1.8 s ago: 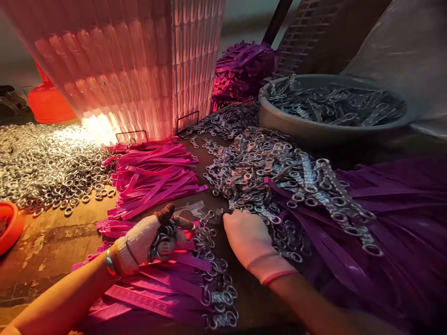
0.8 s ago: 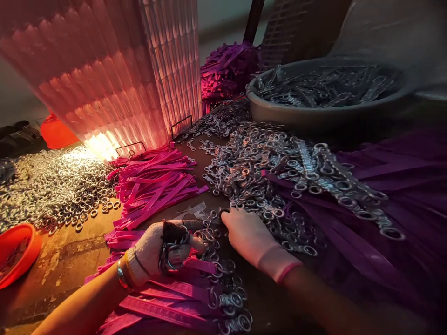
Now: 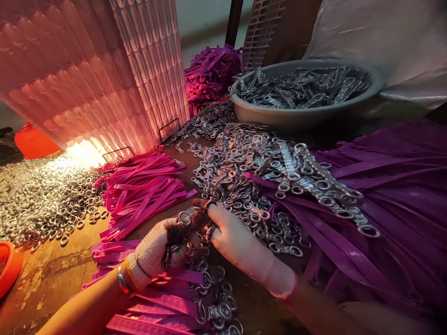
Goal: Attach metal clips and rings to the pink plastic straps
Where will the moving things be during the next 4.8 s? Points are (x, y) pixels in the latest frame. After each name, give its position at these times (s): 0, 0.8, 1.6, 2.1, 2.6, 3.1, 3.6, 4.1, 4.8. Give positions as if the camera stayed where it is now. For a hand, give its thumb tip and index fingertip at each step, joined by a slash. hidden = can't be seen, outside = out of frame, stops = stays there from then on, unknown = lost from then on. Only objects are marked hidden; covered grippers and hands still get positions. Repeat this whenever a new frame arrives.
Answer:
handful of metal rings: (176, 249) hidden (155, 245) (145, 245) hidden hidden hidden hidden (160, 265)
metal swivel clip: (200, 214) (187, 237) (183, 215) (179, 189) (186, 246) (182, 252) (178, 256) hidden hidden
pink plastic strap: hidden hidden hidden (159, 200) (163, 272) (159, 278) (157, 285) (146, 278) hidden
left hand: (194, 226)/(201, 226) (188, 241)/(186, 246) (167, 222)/(170, 222) (153, 218)/(154, 223) (174, 243)/(180, 240) (173, 249)/(166, 263) (165, 262)/(165, 272) (137, 277)/(142, 286) (168, 229)/(188, 241)
right hand: (207, 225)/(189, 211) (203, 245)/(195, 241) (188, 218)/(185, 221) (181, 192)/(177, 191) (184, 248)/(173, 247) (197, 259)/(188, 260) (189, 267)/(179, 256) (178, 280)/(178, 274) (224, 232)/(217, 234)

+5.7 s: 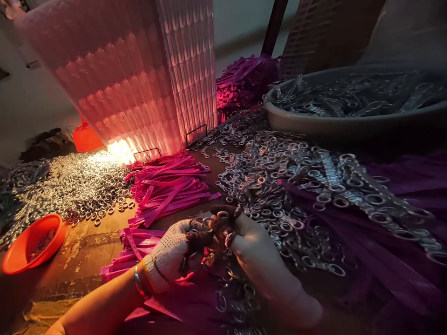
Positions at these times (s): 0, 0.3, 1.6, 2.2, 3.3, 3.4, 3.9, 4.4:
handful of metal rings: hidden hidden hidden hidden hidden hidden (160, 246) (189, 250)
metal swivel clip: (218, 233) (210, 243) (227, 219) (211, 245) (208, 261) (207, 262) hidden hidden
pink plastic strap: hidden hidden (190, 193) (179, 255) (179, 275) (179, 260) (173, 276) (173, 276)
left hand: (215, 234)/(210, 242) (207, 232)/(200, 242) (195, 189)/(196, 192) (191, 226)/(184, 243) (193, 253)/(196, 262) (176, 246)/(182, 252) (174, 222)/(178, 230) (208, 221)/(211, 233)
right hand: (214, 225)/(209, 211) (218, 244)/(202, 224) (228, 221)/(212, 217) (222, 251)/(207, 246) (220, 262)/(213, 258) (222, 263)/(215, 257) (252, 212)/(249, 212) (245, 203)/(234, 198)

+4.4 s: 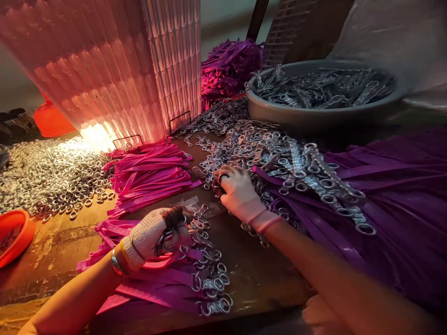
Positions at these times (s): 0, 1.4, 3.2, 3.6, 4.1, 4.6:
handful of metal rings: (168, 239) hidden (132, 246) (145, 266) hidden hidden
metal swivel clip: (218, 182) (196, 227) (174, 276) (180, 241) (186, 248) (191, 244)
pink plastic strap: hidden hidden (154, 244) (167, 286) (174, 296) (177, 296)
left hand: (187, 210)/(189, 221) (141, 211)/(146, 213) (140, 217)/(148, 212) (166, 227)/(166, 253) (175, 255)/(176, 262) (178, 244)/(178, 257)
right hand: (222, 191)/(213, 186) (204, 233)/(200, 238) (167, 288)/(170, 302) (196, 243)/(180, 248) (202, 254)/(196, 259) (210, 250)/(198, 246)

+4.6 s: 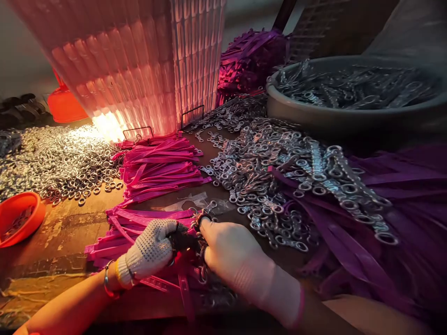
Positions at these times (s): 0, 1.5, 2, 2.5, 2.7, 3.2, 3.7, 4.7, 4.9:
metal swivel clip: hidden (229, 185) (224, 206) (202, 208) (201, 211) (198, 212) (197, 216) (210, 201) (208, 202)
left hand: (186, 236)/(186, 247) (185, 208)/(193, 202) (187, 201)/(187, 207) (192, 204)/(189, 204) (193, 201)/(187, 208) (191, 201)/(187, 213) (192, 203)/(187, 216) (184, 168)/(186, 170) (178, 160)/(182, 164)
right hand: (218, 243)/(206, 239) (234, 186)/(230, 185) (237, 207)/(227, 208) (194, 206)/(187, 191) (187, 209)/(189, 195) (195, 202)/(197, 198) (210, 217)/(196, 213) (215, 205)/(212, 210) (218, 208)/(215, 212)

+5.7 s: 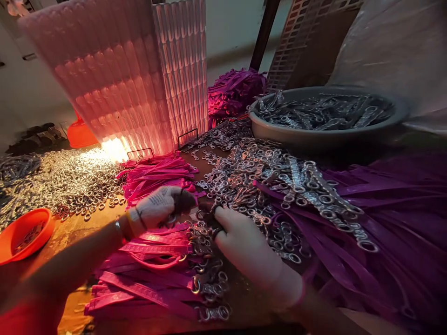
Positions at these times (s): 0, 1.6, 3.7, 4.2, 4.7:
pink plastic strap: (183, 197) (155, 210) (157, 270) stops
metal swivel clip: hidden hidden (184, 237) (189, 228) (192, 239)
left hand: (196, 202)/(194, 209) (160, 264)/(167, 253) unknown
right hand: (221, 229)/(210, 228) (200, 263)/(198, 270) (197, 242)/(177, 219) (193, 241)/(179, 219) (208, 253)/(196, 250)

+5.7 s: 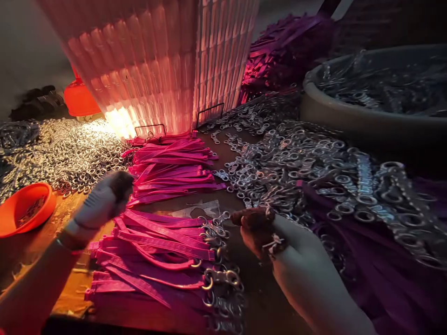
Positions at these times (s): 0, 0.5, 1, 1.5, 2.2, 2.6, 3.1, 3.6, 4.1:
handful of metal rings: hidden (171, 231) (179, 238) (188, 247) (177, 273) hidden hidden hidden hidden
metal swivel clip: (234, 219) (210, 228) (213, 230) (206, 230) (207, 238) (206, 227) (182, 187) (203, 198) (198, 221)
pink plastic strap: hidden hidden hidden hidden hidden hidden (166, 185) (173, 194) (177, 212)
left hand: (130, 182)/(129, 187) (171, 185)/(201, 210) unknown
right hand: (242, 219)/(233, 229) (224, 239)/(207, 220) (237, 248)/(211, 218) (217, 233)/(212, 242) (220, 262)/(222, 265) (209, 234)/(209, 241) (186, 193)/(184, 192) (200, 195)/(199, 204) (196, 223)/(187, 219)

